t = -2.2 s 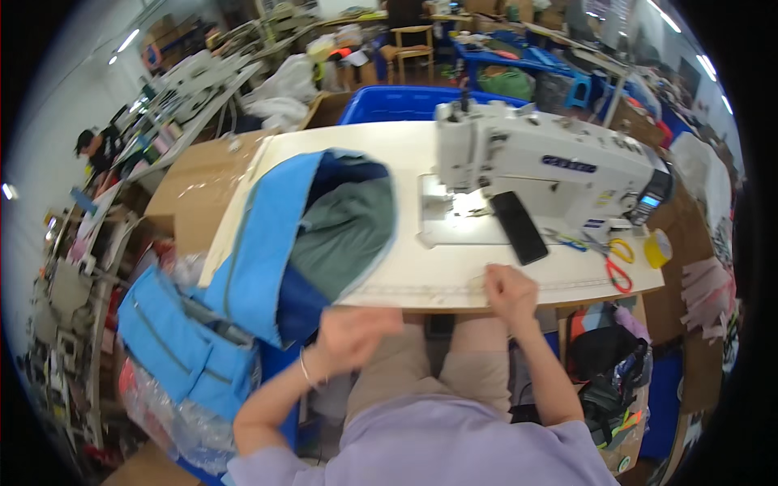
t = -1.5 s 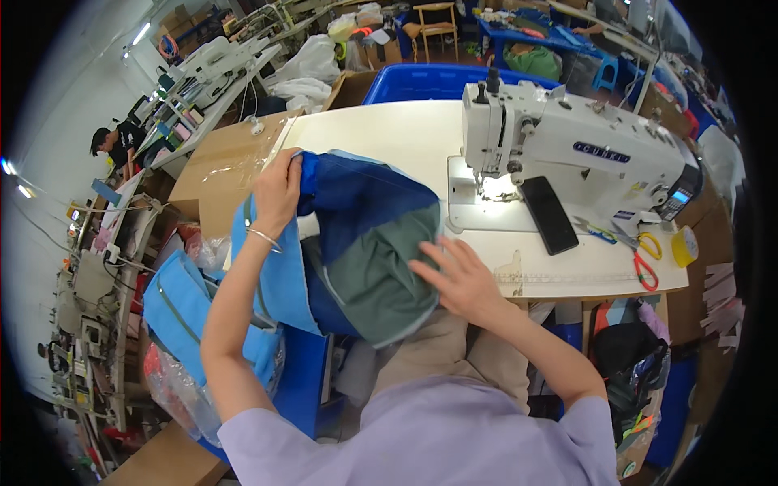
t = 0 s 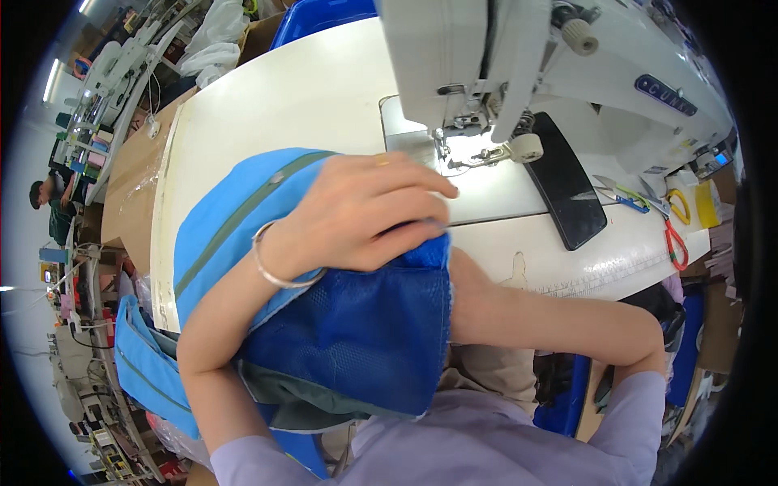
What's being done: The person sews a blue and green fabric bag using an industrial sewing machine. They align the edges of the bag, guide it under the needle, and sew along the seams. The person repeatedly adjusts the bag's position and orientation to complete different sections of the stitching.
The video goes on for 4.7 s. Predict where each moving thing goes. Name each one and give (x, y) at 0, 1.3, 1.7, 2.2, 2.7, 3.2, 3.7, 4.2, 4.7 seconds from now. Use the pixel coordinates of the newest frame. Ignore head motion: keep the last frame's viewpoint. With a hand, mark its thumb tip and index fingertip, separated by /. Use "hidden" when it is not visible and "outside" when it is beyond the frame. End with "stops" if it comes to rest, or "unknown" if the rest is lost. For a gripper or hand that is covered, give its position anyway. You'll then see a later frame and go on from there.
blue and green fabric bag: (328, 289) (338, 267) (338, 273) (337, 272) (322, 268) (317, 274) (321, 275) (326, 284) (320, 284)
left hand: (435, 229)/(434, 212) (420, 125)/(412, 106) (400, 124)/(397, 109) (396, 194)/(417, 160) (398, 203)/(428, 165) (399, 196)/(428, 160) (398, 195)/(429, 160) (394, 200)/(429, 169) (398, 196)/(431, 167)
right hand: (394, 306)/(375, 273) (461, 244)/(445, 210) (457, 245)/(441, 208) (456, 250)/(443, 221) (460, 252)/(446, 225) (463, 244)/(449, 216) (463, 244)/(450, 218) (466, 236)/(451, 213) (493, 159)/(496, 138)

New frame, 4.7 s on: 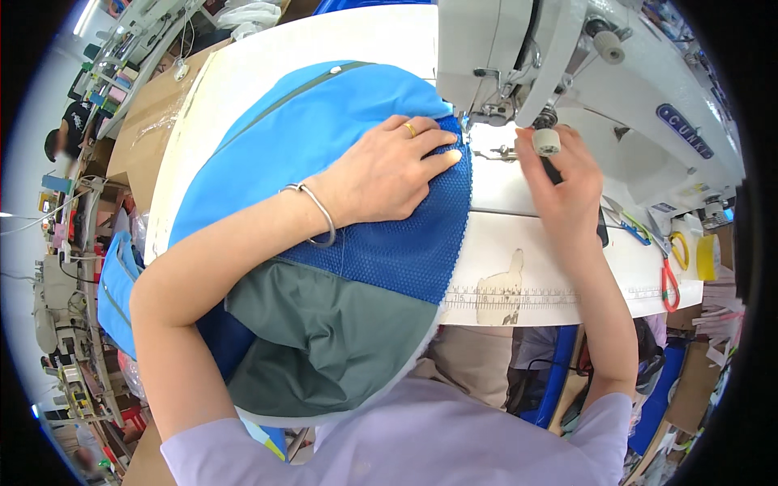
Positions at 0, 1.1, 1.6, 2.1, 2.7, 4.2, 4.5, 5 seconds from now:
left hand: (419, 174)/(456, 153) (425, 156)/(446, 142) (396, 79)/(406, 61) (436, 200)/(450, 170) (431, 190)/(422, 184) (423, 235)/(451, 205) (427, 234)/(459, 200) (432, 215)/(466, 180)
right hand: (516, 158)/(523, 139) (516, 158)/(521, 145) (465, 231)/(459, 203) (472, 235)/(479, 224) (465, 232)/(467, 215) (455, 285)/(446, 272) (460, 287)/(457, 273) (471, 268)/(463, 250)

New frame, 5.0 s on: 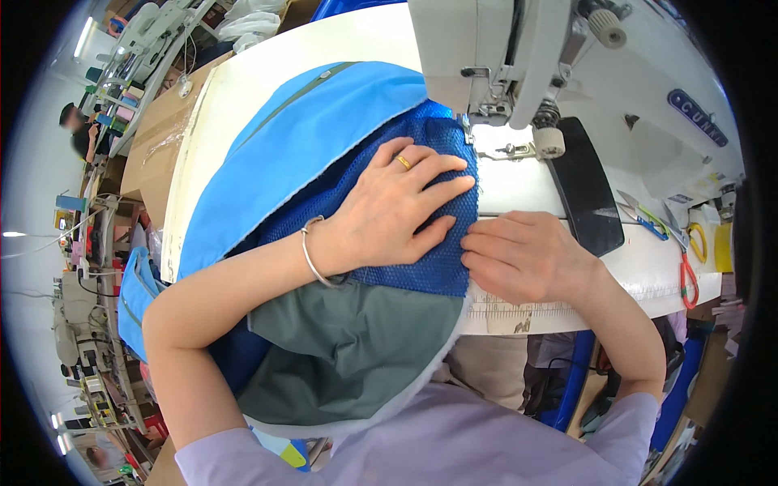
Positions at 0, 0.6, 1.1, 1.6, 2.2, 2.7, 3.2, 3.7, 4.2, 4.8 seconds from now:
blue and green fabric bag: (331, 245) (323, 251) (328, 261) (349, 270) (357, 264) (338, 264) (335, 250) (338, 222) (330, 217) (338, 233)
left hand: (439, 222)/(471, 183) (393, 268)/(428, 231) (389, 297)/(418, 263) (425, 178)/(473, 183) (402, 274)/(427, 277) (397, 302)/(443, 289) (415, 304)/(458, 289) (423, 239)/(468, 226) (407, 171)/(446, 154) (233, 193)/(261, 218)
right hand: (481, 274)/(472, 257) (409, 387)/(403, 370) (417, 406)/(415, 394) (406, 423)/(400, 413) (415, 417)/(412, 406) (427, 406)/(422, 392) (445, 401)/(434, 390) (462, 350)/(451, 333) (465, 321)/(464, 290) (390, 379)/(359, 335)

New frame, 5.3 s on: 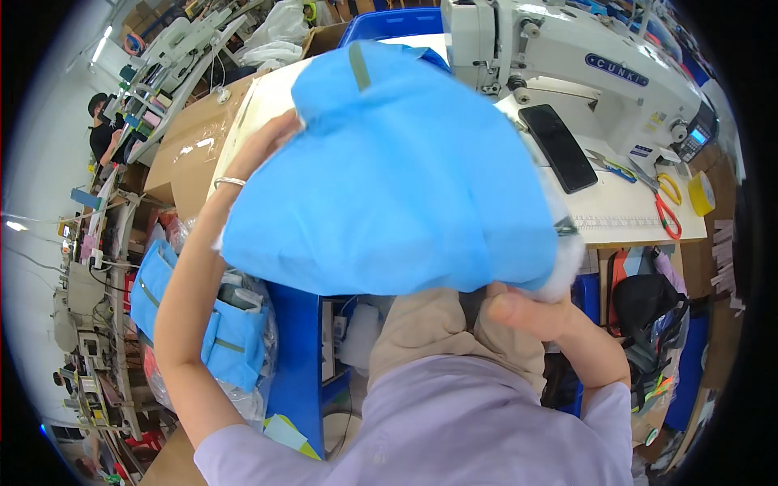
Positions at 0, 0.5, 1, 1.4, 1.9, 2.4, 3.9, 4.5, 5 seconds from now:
blue and green fabric bag: (401, 176) (308, 157) (400, 171) (382, 152) (390, 176) (416, 175) (403, 184) stops
left hand: (282, 106)/(309, 116) (108, 111)/(151, 84) (249, 173)/(288, 190) (199, 162)/(195, 122) (287, 170)/(307, 147) (466, 152)/(475, 153) (453, 224)/(469, 225) (452, 216)/(465, 215) (452, 218)/(475, 192)
right hand: (467, 304)/(461, 269) (424, 315)/(416, 288) (478, 206)/(470, 206) (445, 253)/(462, 226) (429, 326)/(429, 315) (446, 348)/(447, 334) (445, 350)/(446, 337) (483, 273)/(481, 246) (479, 273)/(476, 248)

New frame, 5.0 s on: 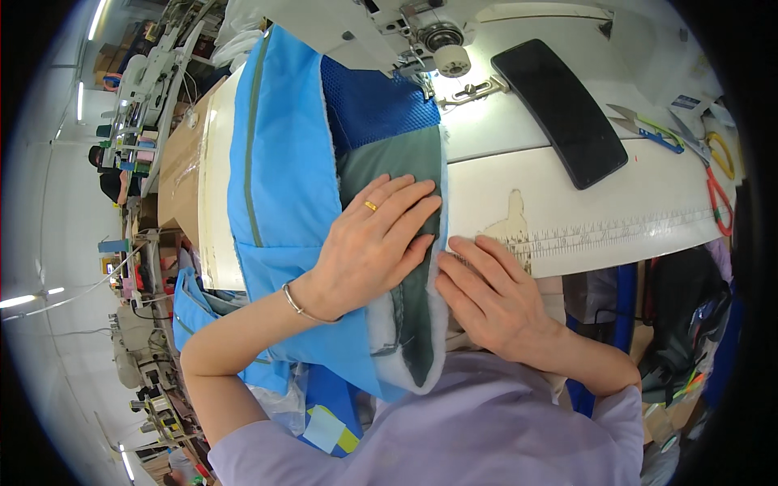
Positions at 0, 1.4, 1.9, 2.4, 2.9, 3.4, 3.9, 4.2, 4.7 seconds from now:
blue and green fabric bag: (338, 209) (335, 184) (334, 167) (331, 160) (340, 168) (260, 188) (295, 256) (311, 255) (344, 211)
left hand: (416, 236)/(438, 200) (428, 212)/(455, 174) (424, 178)/(447, 149) (421, 160)/(445, 130) (313, 136)/(331, 100) (129, 205)/(146, 177) (164, 363)/(173, 347) (308, 354)/(304, 309) (328, 139)/(319, 104)
right hand: (456, 301)/(447, 275) (487, 271)/(465, 247) (487, 239)/(460, 214) (482, 220)/(463, 196) (481, 205)/(460, 176) (394, 276)/(410, 226) (390, 396)/(373, 382) (399, 399)/(384, 387) (467, 299)/(477, 268)

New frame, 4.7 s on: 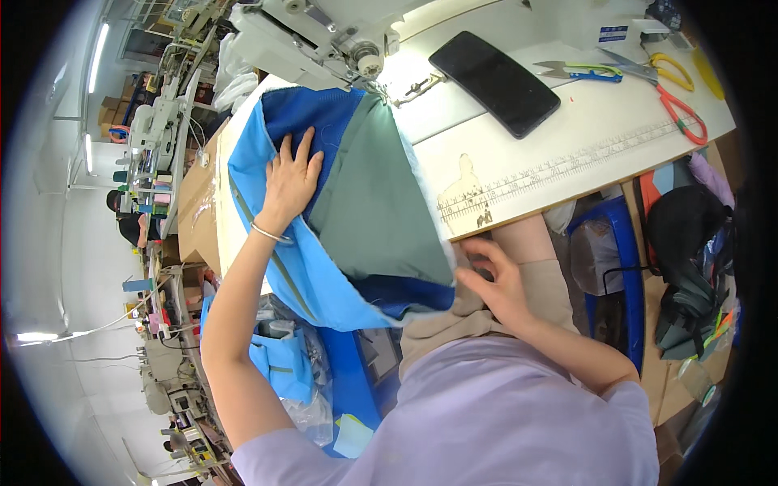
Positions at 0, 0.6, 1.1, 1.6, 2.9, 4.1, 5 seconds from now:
blue and green fabric bag: (338, 213) (333, 214) (334, 212) (334, 200) (312, 193) (327, 260) (332, 228)
left hand: (319, 156)/(308, 129) (373, 141)/(392, 139) (398, 208)/(426, 206) (398, 200)/(413, 161) (243, 180)/(229, 156) (329, 173)/(310, 149) (386, 164)/(409, 153)
right hand: (456, 272)/(464, 245) (394, 336)/(415, 336) (410, 335)/(432, 341) (430, 331)/(416, 316) (384, 232)/(398, 190) (382, 460)/(382, 449) (398, 346)/(400, 328)

